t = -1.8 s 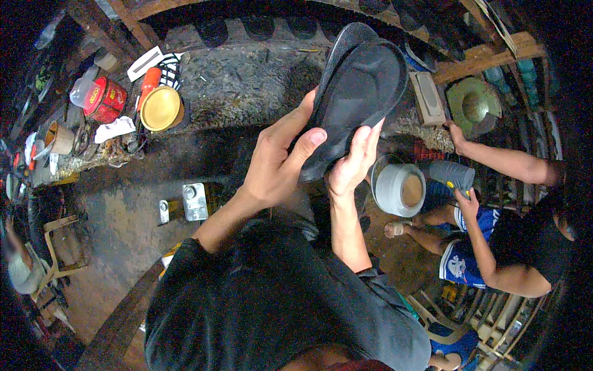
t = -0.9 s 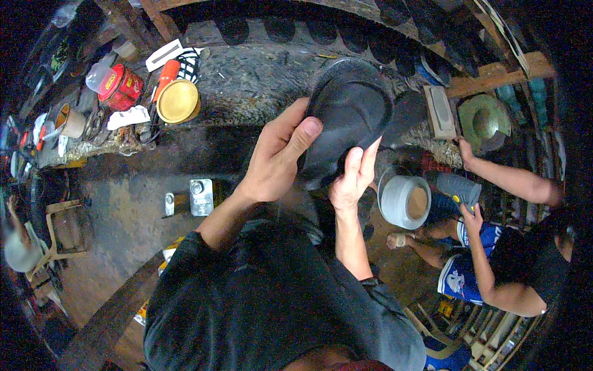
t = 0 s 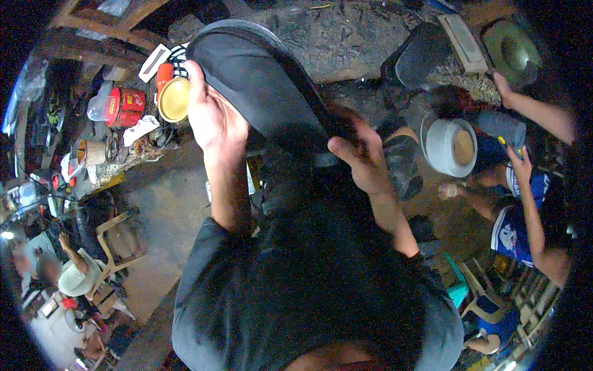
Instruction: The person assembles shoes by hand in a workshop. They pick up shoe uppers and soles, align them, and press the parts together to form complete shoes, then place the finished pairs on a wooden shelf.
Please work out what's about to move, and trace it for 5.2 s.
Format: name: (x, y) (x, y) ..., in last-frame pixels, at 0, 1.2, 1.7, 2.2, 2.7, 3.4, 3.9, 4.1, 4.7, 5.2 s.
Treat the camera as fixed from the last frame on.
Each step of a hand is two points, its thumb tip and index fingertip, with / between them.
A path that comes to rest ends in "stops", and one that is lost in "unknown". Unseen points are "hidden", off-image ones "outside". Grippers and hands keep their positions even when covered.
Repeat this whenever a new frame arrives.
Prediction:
black sandal footbed with sole: (264, 91) (300, 96) (318, 112) (326, 120) (343, 137) (349, 140) (335, 77) (328, 58) (359, 91) (430, 191)
left hand: (183, 67)/(209, 43) (226, 62)/(260, 47) (247, 71)/(280, 62) (262, 80)/(285, 71) (309, 99)/(326, 96) (337, 158)/(325, 157) (313, 76)/(325, 89) (294, 68)/(312, 72) (322, 72)/(314, 63) (374, 64)/(373, 70)
right hand: (320, 144)/(328, 103) (319, 140)/(315, 124) (331, 133)/(327, 114) (333, 128)/(331, 121) (353, 122)/(352, 112) (387, 126)/(369, 117) (387, 99)/(359, 106) (364, 86)/(352, 91) (340, 107)/(347, 94) (426, 195)/(432, 190)

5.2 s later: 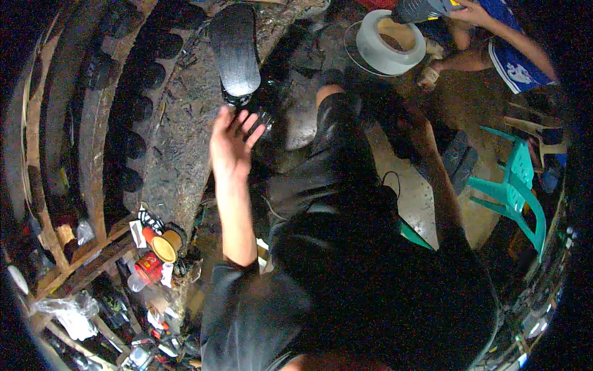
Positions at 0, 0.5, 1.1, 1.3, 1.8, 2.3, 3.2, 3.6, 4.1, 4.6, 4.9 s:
black sandal footbed with sole: (394, 121) (399, 197) (412, 192) hidden hidden hidden hidden hidden hidden hidden hidden
black sandal footbed: (235, 52) (235, 52) (241, 180) (248, 208) (248, 204) (166, 244) (173, 245) (177, 238) (196, 225) (217, 212) (174, 184)
black rubber outsole: (237, 96) (225, 123) (210, 165) (218, 164) (231, 163) (266, 139) hidden hidden hidden hidden (163, 155)
left hand: (220, 110)/(231, 108) (206, 84)/(217, 84) (175, 202)/(141, 169) (218, 204)/(195, 148) (230, 197)/(225, 190) (139, 236)/(141, 188) (145, 253)/(139, 197) (145, 253)/(142, 192) (169, 237)/(167, 183) (215, 220)/(202, 195) (187, 214)/(179, 187)
right hand: (401, 121)/(405, 109) (403, 198)/(408, 198) (390, 140)/(387, 142) (285, 134)/(267, 136) (258, 156)/(240, 179) (252, 159)/(242, 120) (208, 244)/(164, 198) (212, 234)/(175, 188) (228, 220)/(197, 178) (253, 189)/(196, 200) (190, 245)/(109, 152)

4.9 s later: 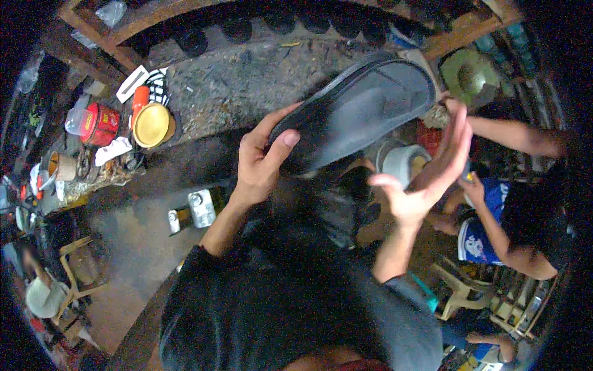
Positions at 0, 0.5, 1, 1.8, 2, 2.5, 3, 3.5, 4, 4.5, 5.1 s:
black sandal footbed: (361, 116) (382, 121) (367, 129) (358, 132) (356, 134) (344, 138) (287, 154) (254, 159) (272, 174) (326, 179) (392, 244)
black rubber outsole: (347, 85) (378, 86) (367, 88) (361, 81) (356, 83) (348, 90) (285, 115) (260, 156) (278, 174) (326, 179) (392, 244)
left hand: (295, 133)/(297, 106) (337, 167)/(325, 117) (340, 155)/(330, 116) (323, 149)/(325, 124) (316, 143)/(324, 125) (302, 141)/(316, 130) (258, 130)/(271, 120) (212, 107)/(235, 105) (253, 122)/(258, 127) (333, 143)/(328, 148) (204, 34)/(156, 45)
right hand: (374, 169)/(460, 102) (405, 134)/(397, 108) (380, 140)/(377, 110) (364, 141)/(368, 112) (358, 147)/(368, 115) (347, 156)/(361, 121) (301, 172)/(324, 134) (292, 204)/(298, 189) (293, 189)/(298, 180) (348, 154)/(337, 149) (416, 233)/(410, 235)

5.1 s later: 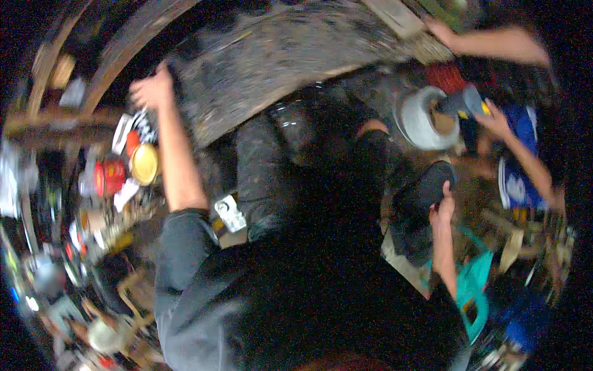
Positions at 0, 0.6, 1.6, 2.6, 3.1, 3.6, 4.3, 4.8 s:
black sandal footbed: (424, 197) (379, 253) hidden hidden hidden hidden hidden hidden
black rubber outsole: (424, 197) (379, 253) hidden hidden hidden hidden hidden hidden
black rubber outsole: hidden hidden (158, 60) (314, 28) (304, 32) stops
black rubber outsole: hidden hidden (180, 47) (351, 50) (344, 44) stops
left hand: (164, 62)/(129, 92) (143, 54)/(129, 57) (188, 45)/(161, 64) (318, 74)/(310, 54) (272, 130)/(266, 122) (267, 148)/(267, 145) (323, 132)/(327, 130) (360, 132)/(360, 133)
right hand: (447, 180)/(442, 183) (383, 252)/(383, 256) (366, 139)/(369, 137) (336, 65)/(356, 63) (340, 52)/(367, 54) (349, 121)/(351, 118) (360, 149)/(368, 153) (355, 153)/(368, 154)

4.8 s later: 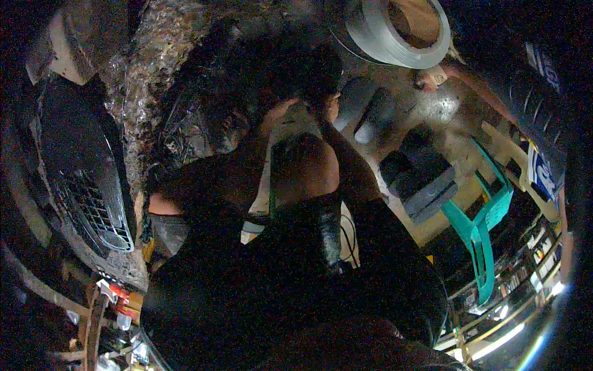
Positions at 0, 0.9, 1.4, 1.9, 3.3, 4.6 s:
black sandal footbed: (281, 72) (250, 72) (234, 176) (128, 242) (113, 226) (106, 249)
black sandal footbed: (328, 65) (326, 61) (305, 151) (148, 252) (112, 257) (112, 257)
left hand: (294, 109)/(297, 103) (251, 109)/(239, 97) (209, 242)/(196, 226) (151, 285)/(132, 278) (87, 250)/(89, 247) (122, 257)/(101, 266)
right hand: (314, 98)/(332, 91) (329, 88)/(354, 68) (348, 179)/(351, 152) (181, 259)/(152, 235) (171, 263)/(169, 256) (208, 239)/(207, 234)

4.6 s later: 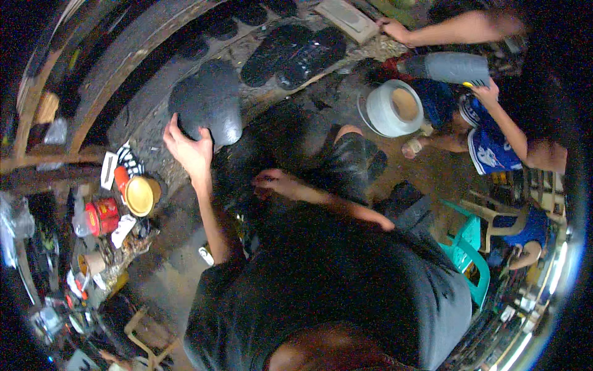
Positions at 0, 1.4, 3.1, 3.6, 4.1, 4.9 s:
right hand: (257, 184)/(254, 185) outside (420, 33)/(407, 32) (415, 34)/(400, 35) (392, 76)/(367, 75) (302, 165)/(302, 167)

